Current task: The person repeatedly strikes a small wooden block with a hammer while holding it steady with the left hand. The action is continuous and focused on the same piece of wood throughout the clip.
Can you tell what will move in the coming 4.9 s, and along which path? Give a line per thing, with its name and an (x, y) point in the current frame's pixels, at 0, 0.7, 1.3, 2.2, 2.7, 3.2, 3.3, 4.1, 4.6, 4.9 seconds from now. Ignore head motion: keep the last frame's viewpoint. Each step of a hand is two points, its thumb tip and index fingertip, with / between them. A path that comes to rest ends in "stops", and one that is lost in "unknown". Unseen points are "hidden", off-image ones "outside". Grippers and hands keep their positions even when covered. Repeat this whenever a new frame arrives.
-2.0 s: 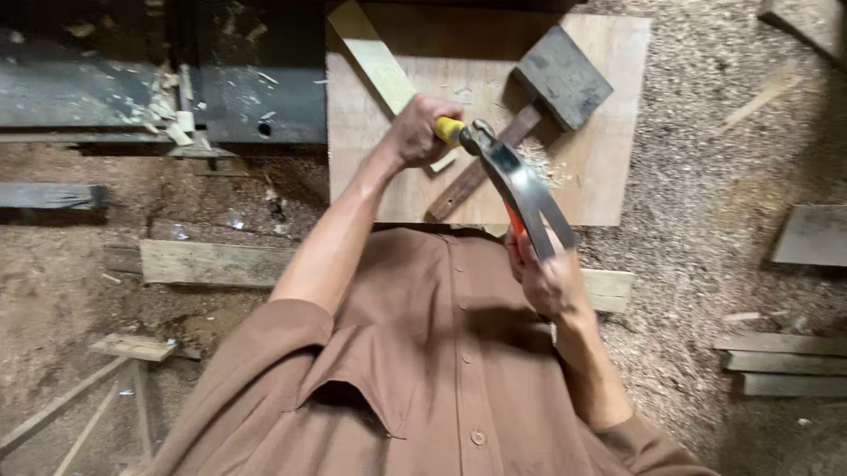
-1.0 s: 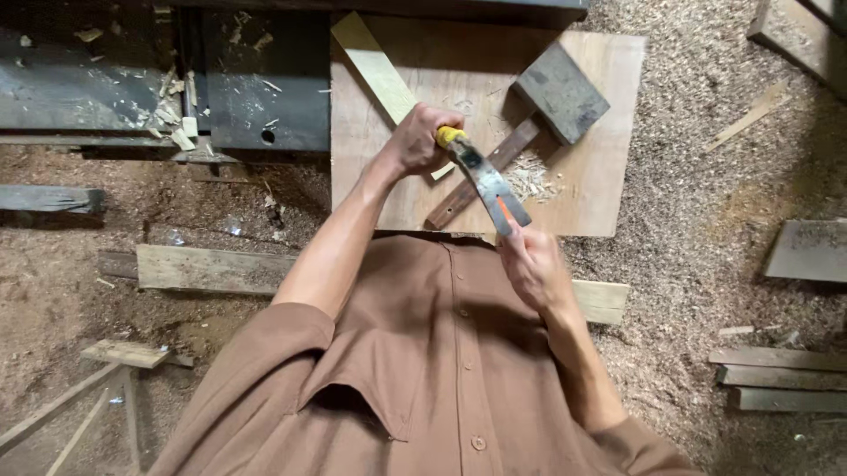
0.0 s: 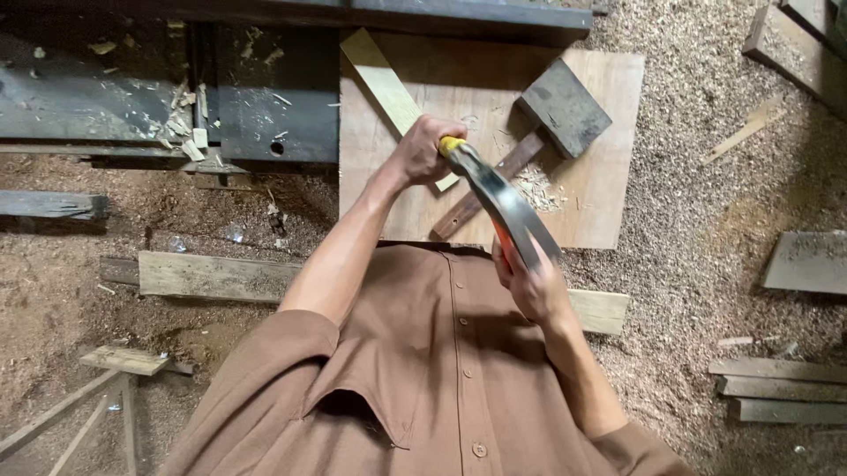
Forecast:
claw hammer with orange and black handle: (506, 233) (522, 232) (508, 223) (632, 200) (532, 237) (466, 183) (476, 191) (466, 181) (458, 194) (472, 187)
chisel with yellow handle: (447, 147) (447, 143) (454, 157) (431, 131) (435, 137) hidden hidden hidden hidden hidden
left hand: (470, 147)/(450, 155) (470, 144)/(461, 155) (482, 162)/(475, 164) (460, 135)/(446, 146) (464, 139)/(450, 145) (455, 141)/(454, 135) (454, 136)/(455, 130) (455, 142)/(451, 140) stops
right hand: (510, 235)/(503, 259) (541, 250)/(517, 270) (490, 251)/(504, 277) (566, 244)/(560, 243) (512, 288)/(485, 287) (478, 232)/(490, 237) (482, 235)/(491, 236) (476, 226)/(486, 229) (470, 235)/(485, 233) (482, 233)/(491, 235)

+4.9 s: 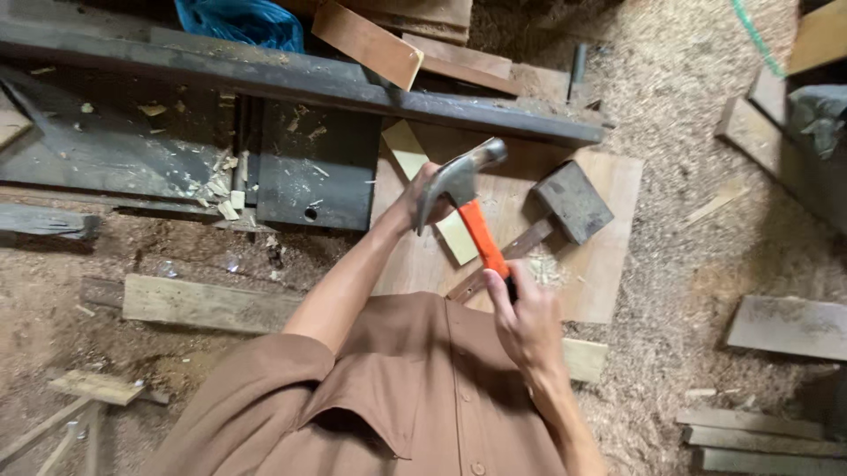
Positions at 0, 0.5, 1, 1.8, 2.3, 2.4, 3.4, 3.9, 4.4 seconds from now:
claw hammer with orange and black handle: (479, 230) (478, 236) (468, 223) (474, 214) (473, 223) (479, 230) (471, 224) (482, 232) (474, 240)

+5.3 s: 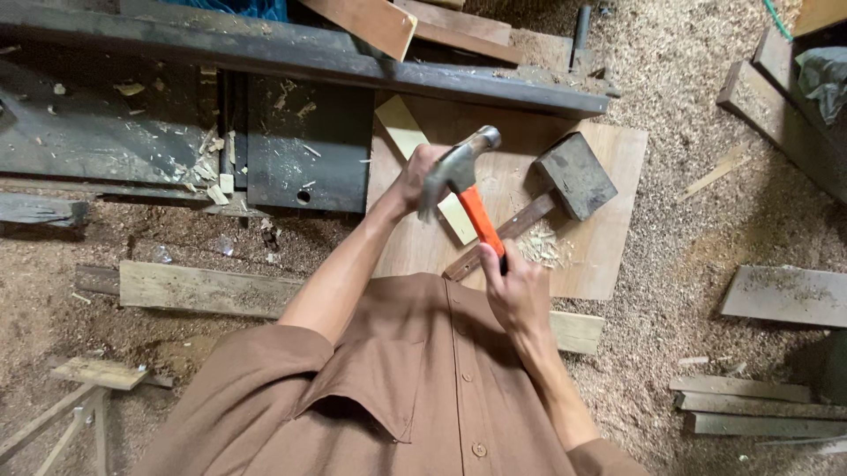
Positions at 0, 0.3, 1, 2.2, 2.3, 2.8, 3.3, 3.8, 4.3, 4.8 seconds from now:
claw hammer with orange and black handle: (476, 214) (494, 231) (484, 216) (477, 225) (481, 221) (474, 221) (476, 217) (489, 223) (493, 215) (464, 196)
chisel with yellow handle: hidden (442, 173) (438, 165) (443, 169) (440, 169) (436, 162) (431, 154) (427, 146) (408, 133) hidden
left hand: (464, 171)/(462, 174) (463, 183)/(470, 166) (460, 167)/(455, 173) (467, 170)/(456, 174) (464, 172)/(459, 172) (460, 177)/(455, 172) (463, 168)/(463, 168) (457, 147)/(450, 158) (443, 129)/(432, 145) (452, 155)/(447, 159)
right hand: (484, 249)/(492, 266) (494, 259)/(499, 261) (486, 246)/(491, 258) (478, 250)/(490, 264) (483, 249)/(488, 262) (481, 249)/(494, 262) (489, 250)/(496, 257) (499, 251)/(500, 275) (505, 244)/(503, 272) (470, 229)/(482, 252)

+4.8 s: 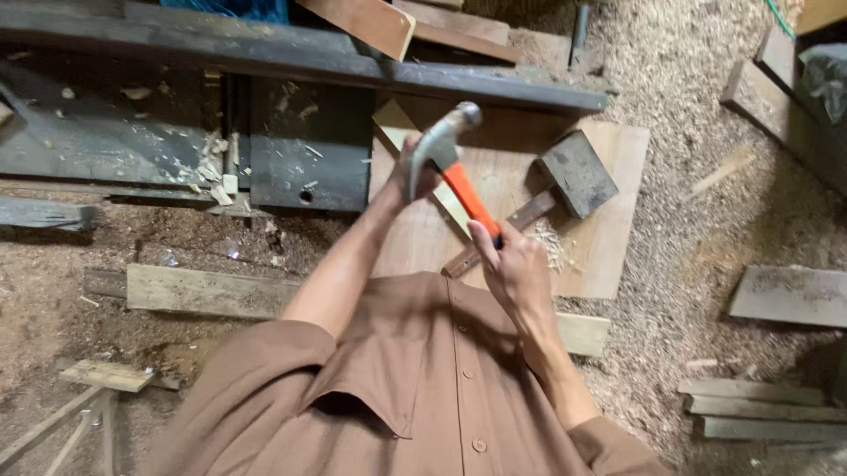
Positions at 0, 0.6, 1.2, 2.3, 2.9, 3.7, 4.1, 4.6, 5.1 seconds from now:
claw hammer with orange and black handle: (466, 194) (473, 198) (484, 192) (466, 192) (465, 198) (482, 203) (484, 206) (484, 202) (477, 213)
chisel with yellow handle: hidden hidden hidden hidden hidden hidden hidden (427, 143) (446, 148)
right hand: (472, 227)/(485, 250) (483, 231)/(490, 242) (488, 225)/(501, 245) (476, 225)/(497, 237) (477, 233)/(494, 240) (488, 237)/(507, 254) (493, 240)/(509, 258) (479, 247)/(495, 247) (485, 247)/(498, 246)

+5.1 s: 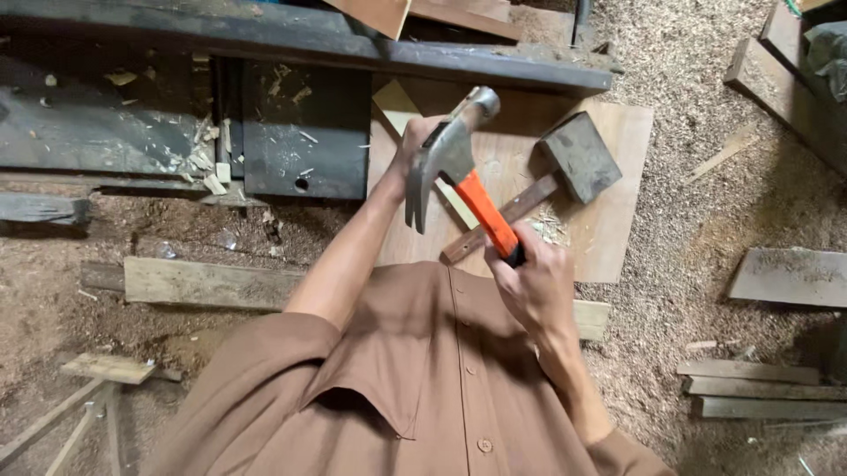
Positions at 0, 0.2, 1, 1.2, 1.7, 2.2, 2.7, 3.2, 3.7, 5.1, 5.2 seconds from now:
claw hammer with orange and black handle: (480, 205) (463, 188) (505, 239) (484, 226) (490, 230) (511, 227) (483, 228) (496, 222) (489, 211) (496, 224) (486, 215)
right hand: (488, 240)/(502, 239) (481, 227)/(498, 226) (519, 264)/(495, 277) (497, 250)/(485, 272) (501, 254)/(485, 273) (517, 248)/(500, 268) (498, 254)/(481, 274) (502, 247)/(488, 267) (497, 240)/(489, 267) stops

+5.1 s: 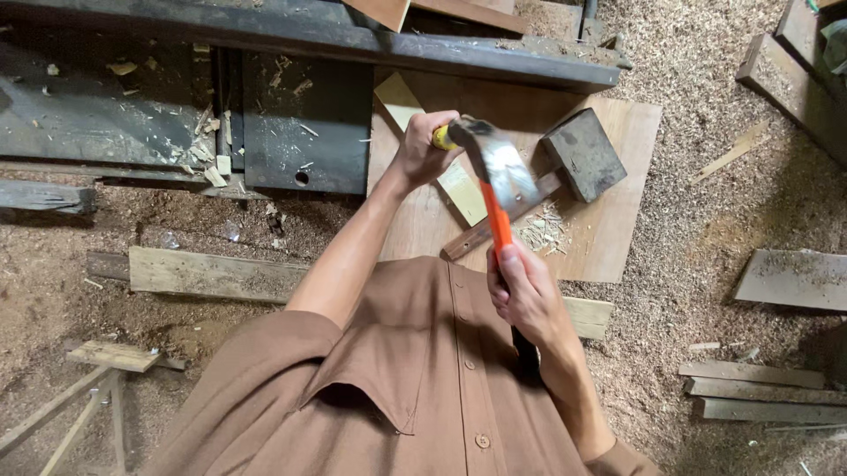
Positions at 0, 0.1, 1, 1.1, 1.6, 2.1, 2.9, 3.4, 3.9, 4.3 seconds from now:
claw hammer with orange and black handle: (499, 222) (489, 213) (493, 208) (498, 218) (484, 208) (494, 213) (491, 218) (489, 216) (503, 215) (488, 223)
chisel with yellow handle: (442, 138) (438, 135) (440, 131) (443, 132) (439, 134) (437, 126) (443, 135) (441, 130) (434, 120) (436, 125)
left hand: (467, 140)/(455, 137) (467, 135)/(457, 137) (466, 132)/(468, 127) (466, 131)/(469, 126) (464, 130)/(466, 131) (462, 126)/(455, 126) (475, 130)/(463, 136) (474, 129)/(462, 133) (460, 129)/(441, 131) (465, 125)/(448, 134)

